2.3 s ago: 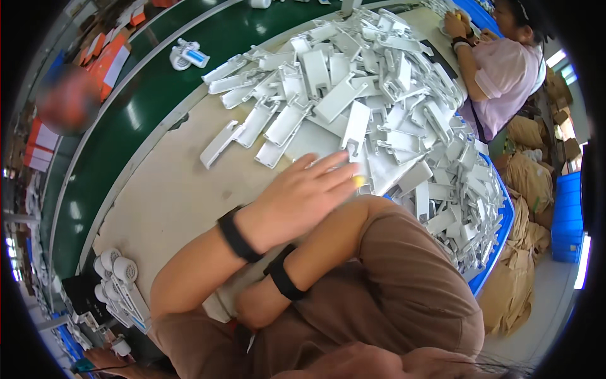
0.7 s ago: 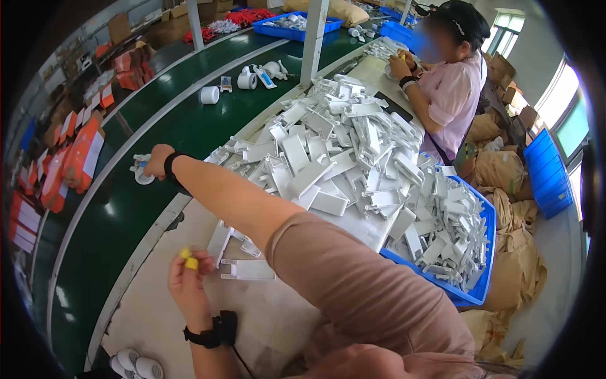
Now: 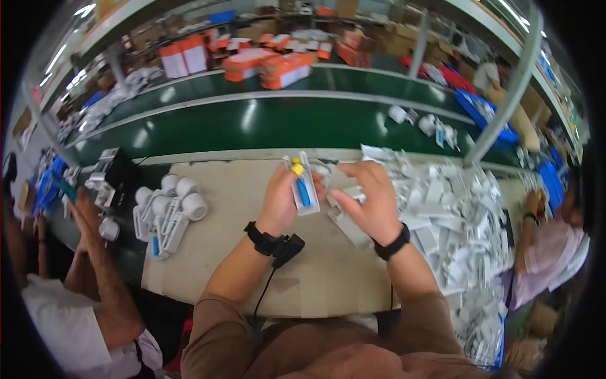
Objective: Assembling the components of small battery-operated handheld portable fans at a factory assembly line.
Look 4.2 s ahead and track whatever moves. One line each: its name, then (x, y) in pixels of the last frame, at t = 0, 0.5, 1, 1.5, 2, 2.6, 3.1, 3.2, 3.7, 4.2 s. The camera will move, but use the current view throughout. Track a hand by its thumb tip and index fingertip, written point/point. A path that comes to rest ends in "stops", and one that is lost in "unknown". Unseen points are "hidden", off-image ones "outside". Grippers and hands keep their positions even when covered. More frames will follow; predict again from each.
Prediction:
white handheld fan with blue battery: (305, 188) (299, 193) (301, 191) (315, 195) (325, 189) (323, 186) (323, 188) (322, 189) (332, 193) (339, 183)
left hand: (297, 164)/(313, 165) (303, 168)/(321, 177) (293, 171)/(309, 167) (297, 174)/(313, 181) (317, 195)/(322, 192) (315, 199)/(316, 196) (313, 194)/(314, 194) (312, 197)/(312, 196) (319, 214)/(314, 203) (331, 207)/(327, 208)
right hand: (334, 198)/(340, 167) (330, 197)/(335, 166) (326, 211)/(332, 204) (336, 224)/(328, 172) (354, 188)/(351, 165) (352, 198)/(357, 155) (356, 189)/(349, 162) (355, 193)/(347, 164) (346, 209)/(337, 180) (347, 195)/(343, 165)

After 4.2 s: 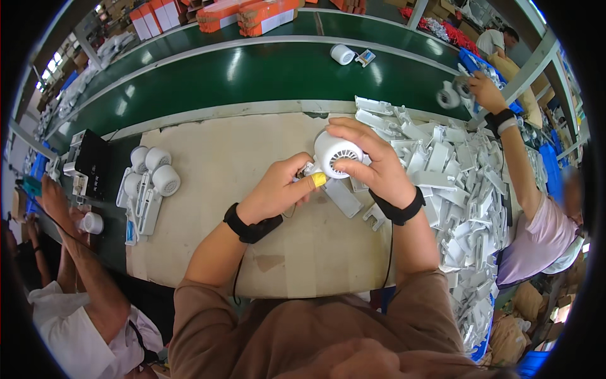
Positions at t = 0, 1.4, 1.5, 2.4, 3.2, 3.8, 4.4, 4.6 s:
white handheld fan with blue battery: (329, 159) (274, 132) (276, 138) (273, 147) (270, 140) (251, 163) (254, 189) (237, 174)
white plastic handle cover: (344, 199) (337, 151) (312, 166) (314, 158) (312, 162) (296, 166) (292, 189) (277, 183)
left hand: (320, 178)/(314, 177) (274, 135)/(283, 122) (282, 142)/(290, 130) (295, 152)/(298, 132) (301, 141)/(299, 115) (274, 162)/(276, 134) (254, 185)/(257, 158) (243, 169)/(251, 150)
right hand: (339, 167)/(335, 130) (339, 159)/(341, 128) (314, 182)/(315, 142) (322, 173)/(329, 138) (356, 147)/(339, 157) (321, 168)/(322, 158) (309, 189)/(320, 188) (298, 199)/(305, 188)

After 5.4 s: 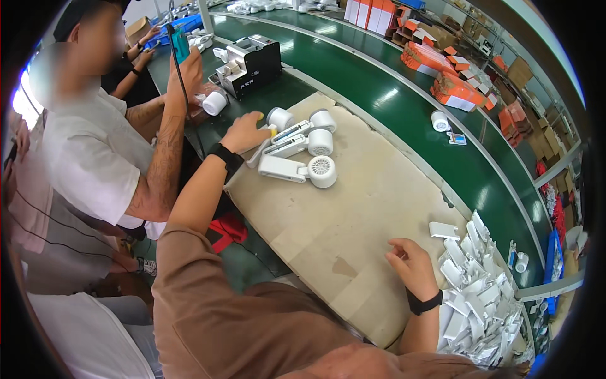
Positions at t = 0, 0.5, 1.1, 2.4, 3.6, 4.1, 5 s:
white handheld fan with blue battery: (446, 128) (446, 128) (446, 128) (431, 136) (426, 206) (432, 212) (428, 221)
white fan with loose handle shell: (271, 131) (266, 128) (270, 127) (376, 271) (371, 263) stops
left hand: (271, 133)/(262, 123) (267, 132)/(261, 127) (272, 131)/(265, 120) (369, 268)/(381, 263) (418, 181)/(422, 188) (413, 210)/(417, 207) (405, 229)/(407, 215)
right hand: (391, 257)/(393, 245) (389, 259)/(390, 246) (388, 258)/(389, 247) (443, 126)/(437, 126) (436, 229)/(457, 205) (444, 230)/(455, 209) (429, 240)/(450, 204)

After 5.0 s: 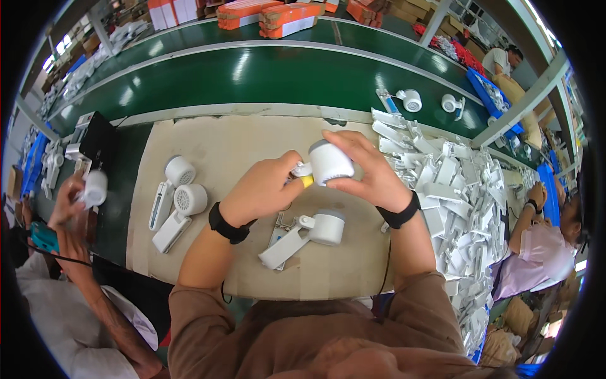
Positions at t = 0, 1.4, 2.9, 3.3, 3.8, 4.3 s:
white handheld fan with blue battery: (180, 216) (180, 216) (180, 216) (180, 216) (193, 200) (149, 157)
white handheld fan with blue battery: (320, 166) (280, 136) (258, 151) (140, 160) (151, 180) (124, 152)
white handheld fan with blue battery: (401, 100) (401, 100) (401, 100) (401, 100) (401, 100) (342, 89)
white handheld fan: (170, 188) (170, 188) (170, 188) (170, 188) (185, 176) (142, 139)
white plastic handle cover: hidden (333, 153) (319, 160) hidden hidden hidden
left hand: (307, 188)/(300, 172) (276, 139)/(284, 127) (277, 141)/(286, 121) (146, 178)/(140, 169) (193, 223)/(179, 198) (153, 180)/(139, 166)
right hand: (336, 182)/(331, 133) (330, 167)/(339, 140) (327, 181)/(332, 183) (336, 173)/(328, 151) (341, 188)/(334, 172) (353, 93)/(352, 71)

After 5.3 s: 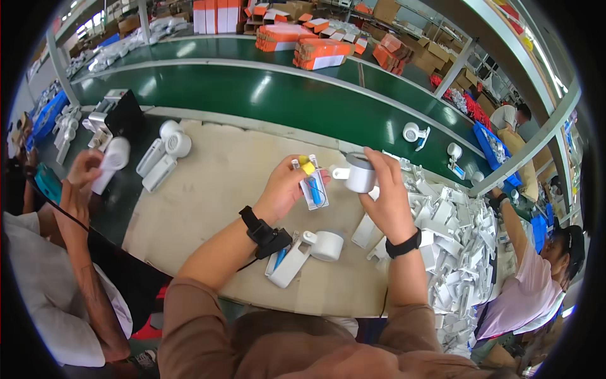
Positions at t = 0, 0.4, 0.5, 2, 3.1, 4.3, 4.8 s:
white handheld fan with blue battery: (337, 180) (347, 192) (345, 190) (300, 155) (301, 168) (295, 167) (294, 166)
white plastic handle cover: (365, 230) (365, 230) (365, 230) (358, 207) (330, 188) (330, 202) (331, 193)
left hand: (305, 161)/(316, 164) (320, 188)/(329, 189) (321, 196)/(325, 192) (300, 153)/(310, 151) (308, 176)/(317, 167) (304, 171)/(316, 153) (305, 170)/(311, 145)
right hand: (365, 191)/(367, 154) (376, 191)/(367, 178) (374, 193)/(363, 182) (367, 220)/(376, 190) (332, 193)/(332, 168) (340, 220)/(353, 218) (345, 199)/(347, 207)

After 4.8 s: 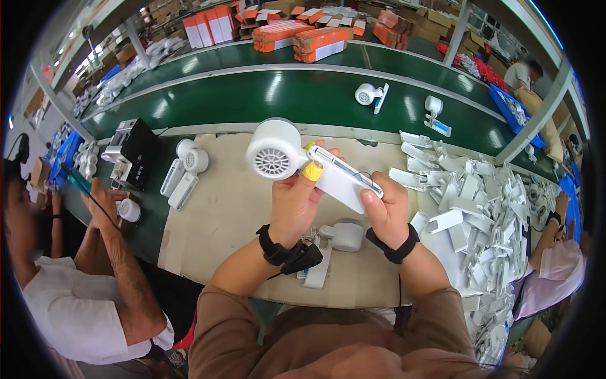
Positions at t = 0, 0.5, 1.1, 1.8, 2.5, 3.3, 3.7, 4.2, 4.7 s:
white handheld fan with blue battery: (305, 163) (269, 157) (214, 181) (201, 187) stops
white handheld fan with blue battery: (371, 96) (371, 96) (353, 95) (345, 174) (426, 157) (537, 175) (525, 194) (526, 242) (558, 135)
white plastic handle cover: (343, 185) (291, 188) (232, 195) (188, 200) stops
left hand: (314, 166)/(317, 140) (280, 173)/(280, 150) (202, 182)/(202, 172) (323, 143)/(341, 139) (332, 152)/(349, 156) (333, 176)/(340, 177) (330, 174)/(338, 176) (327, 171)/(332, 174) (326, 176)/(332, 180)
right hand: (360, 189)/(365, 195) (332, 204)/(341, 196) (360, 108)/(366, 105) (364, 184)/(371, 159) (454, 155)/(415, 138) (545, 173)/(538, 175) (541, 197)/(529, 198) (541, 248)/(529, 246) (567, 156)/(568, 150)

